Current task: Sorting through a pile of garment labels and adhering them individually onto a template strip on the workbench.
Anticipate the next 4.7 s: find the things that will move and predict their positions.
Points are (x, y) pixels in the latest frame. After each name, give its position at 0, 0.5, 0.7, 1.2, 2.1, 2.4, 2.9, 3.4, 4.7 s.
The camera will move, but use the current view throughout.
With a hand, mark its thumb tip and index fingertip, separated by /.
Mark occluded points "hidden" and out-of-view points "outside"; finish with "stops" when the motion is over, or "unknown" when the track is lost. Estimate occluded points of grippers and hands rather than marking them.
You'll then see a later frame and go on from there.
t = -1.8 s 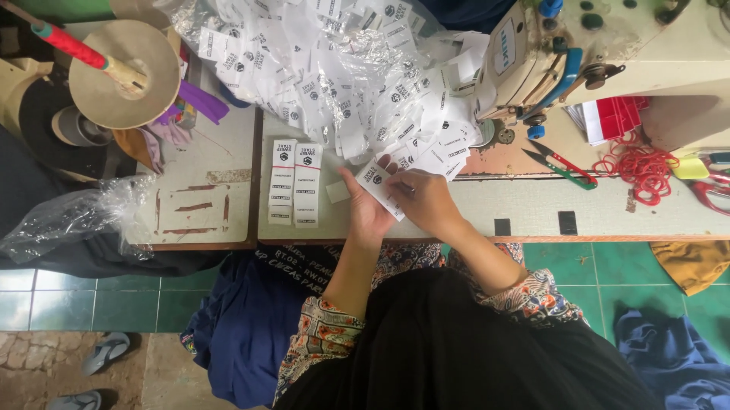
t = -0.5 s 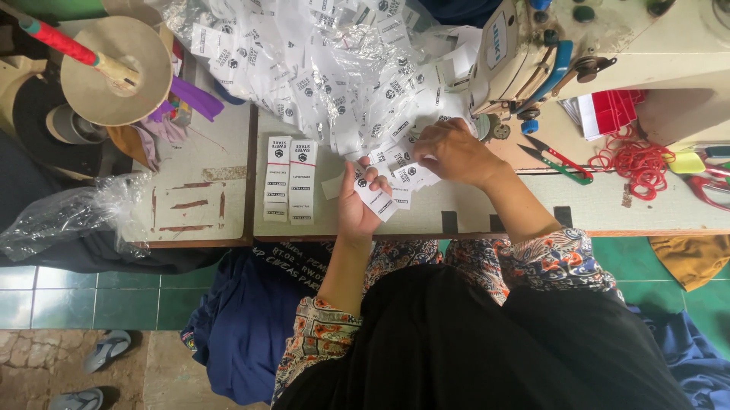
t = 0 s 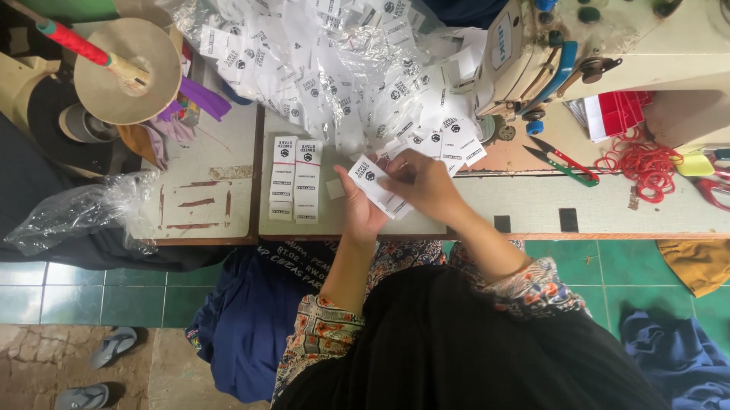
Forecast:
stack of white garment labels: (379, 189) (381, 195) (382, 186) (390, 187) (396, 196) (393, 192) (389, 184) (380, 184) (390, 188)
left hand: (333, 162)/(378, 147) (359, 163)/(376, 163) (352, 160)/(372, 159) (363, 157)/(370, 147) (382, 161)/(395, 153) (374, 158)/(391, 154) (349, 157)/(393, 149) (340, 167)/(383, 157) (350, 163)/(391, 157)
right hand: (386, 186)/(387, 175) (377, 182)/(385, 177) (380, 201)/(383, 174) (396, 196)/(397, 171) (477, 151)/(481, 145) (470, 156)/(483, 148) (396, 173)/(400, 151) (394, 186)/(401, 178) (463, 145)/(463, 144)

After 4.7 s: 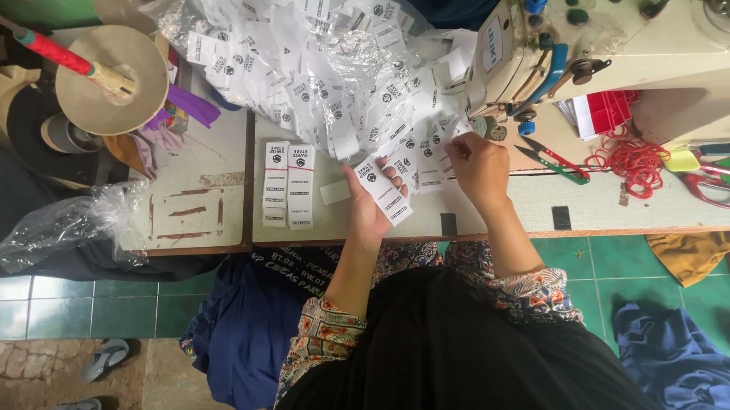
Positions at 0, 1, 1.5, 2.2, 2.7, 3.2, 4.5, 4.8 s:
white printed garment label: hidden (425, 161) (428, 165) (431, 170) (421, 173) (385, 195) hidden hidden
white printed garment label: hidden hidden hidden hidden hidden hidden (435, 147) (418, 162)
left hand: (342, 167)/(383, 161) (365, 163)/(386, 160) (379, 167)/(393, 164) (376, 165)/(388, 167) (357, 164)/(389, 165) (355, 162)/(393, 160) (364, 165)/(394, 168) (357, 165)/(392, 165)
right hand: (454, 147)/(455, 145) (386, 182)/(395, 178) (356, 168)/(366, 149) (430, 158)/(441, 140) (420, 166)/(422, 159) (382, 164)/(378, 161) (436, 152)/(452, 146) (409, 172)/(419, 165)

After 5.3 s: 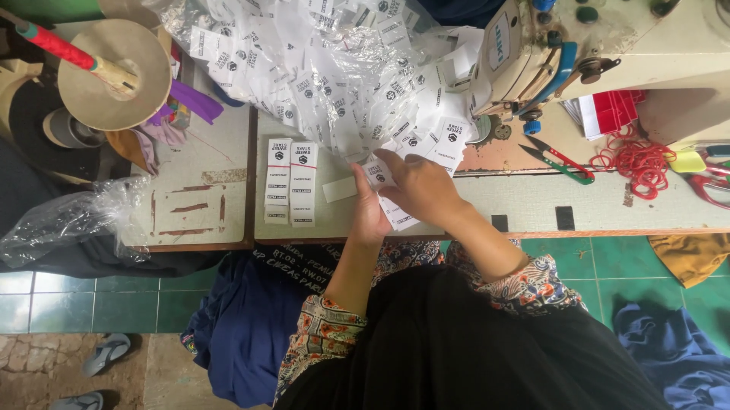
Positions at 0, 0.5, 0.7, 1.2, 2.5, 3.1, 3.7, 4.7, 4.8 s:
left hand: (353, 164)/(399, 153) (388, 165)/(404, 158) (392, 171)/(404, 166) (393, 168)/(402, 177) (382, 167)/(395, 169) (379, 165)/(395, 168) (374, 165)/(396, 167) stops
right hand: (386, 191)/(382, 154) (392, 177)/(386, 149) (390, 168)/(385, 149) (396, 167)/(404, 149) (458, 150)/(461, 148) (440, 147)/(458, 133) (441, 147)/(446, 122) (443, 153)/(449, 141) (451, 154)/(462, 139)

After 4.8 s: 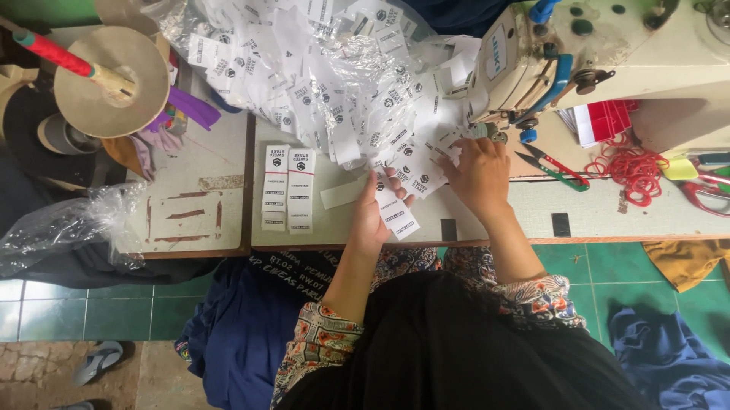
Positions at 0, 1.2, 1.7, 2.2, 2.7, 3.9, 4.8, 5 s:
stack of white garment labels: (394, 208) (376, 198) (383, 201) (390, 206) (382, 199) (389, 205) stops
left hand: (371, 171)/(391, 172) (338, 177)/(382, 162) (353, 171)/(378, 171) (363, 170)/(384, 172) (341, 171)/(383, 160) (361, 170)/(372, 159) (358, 169)/(382, 153) (357, 170)/(378, 156)
right hand: (448, 160)/(459, 145) (387, 187)/(382, 174) (388, 209)/(389, 199) (416, 169)/(424, 163) (382, 198)/(385, 175) (405, 141)/(403, 139) (407, 216)/(406, 220) (406, 214)/(405, 218)

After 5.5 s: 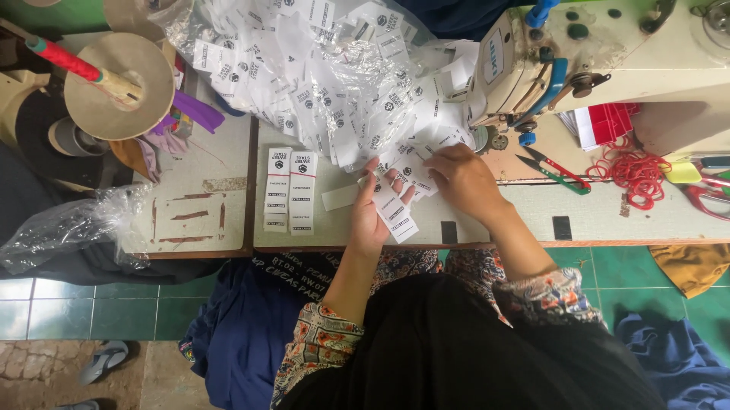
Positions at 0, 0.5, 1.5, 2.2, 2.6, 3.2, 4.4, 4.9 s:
right hand: (432, 169)/(425, 165) (424, 165)/(411, 157) (423, 157)/(415, 156) (385, 199)/(392, 173) (429, 166)/(442, 155) (409, 173)/(413, 168) (429, 162)/(446, 156) (433, 154)/(435, 156)

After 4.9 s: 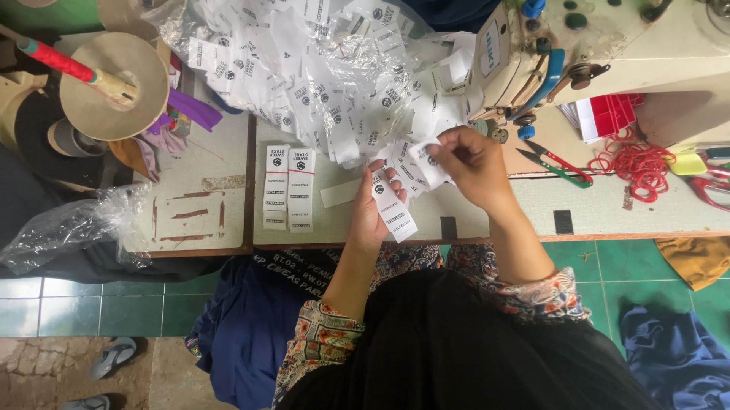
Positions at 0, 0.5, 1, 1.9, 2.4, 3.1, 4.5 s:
stack of white garment labels: (392, 210) (387, 210) (394, 211) (377, 196) (393, 208) (394, 209) (387, 201)
white printed garment label: (430, 163) (384, 204) hidden hidden hidden hidden hidden
left hand: (366, 170)/(381, 163) (347, 170)/(378, 157) (370, 172)/(380, 166) (343, 173)/(377, 158) (367, 171)/(374, 165) (369, 170)/(379, 167) (347, 167)/(367, 164)
right hand: (431, 150)/(433, 151) (380, 181)/(385, 179) (448, 159)/(452, 156) (382, 202)/(384, 193) (431, 161)/(442, 161) (411, 165)/(423, 154) (399, 253)/(400, 192)

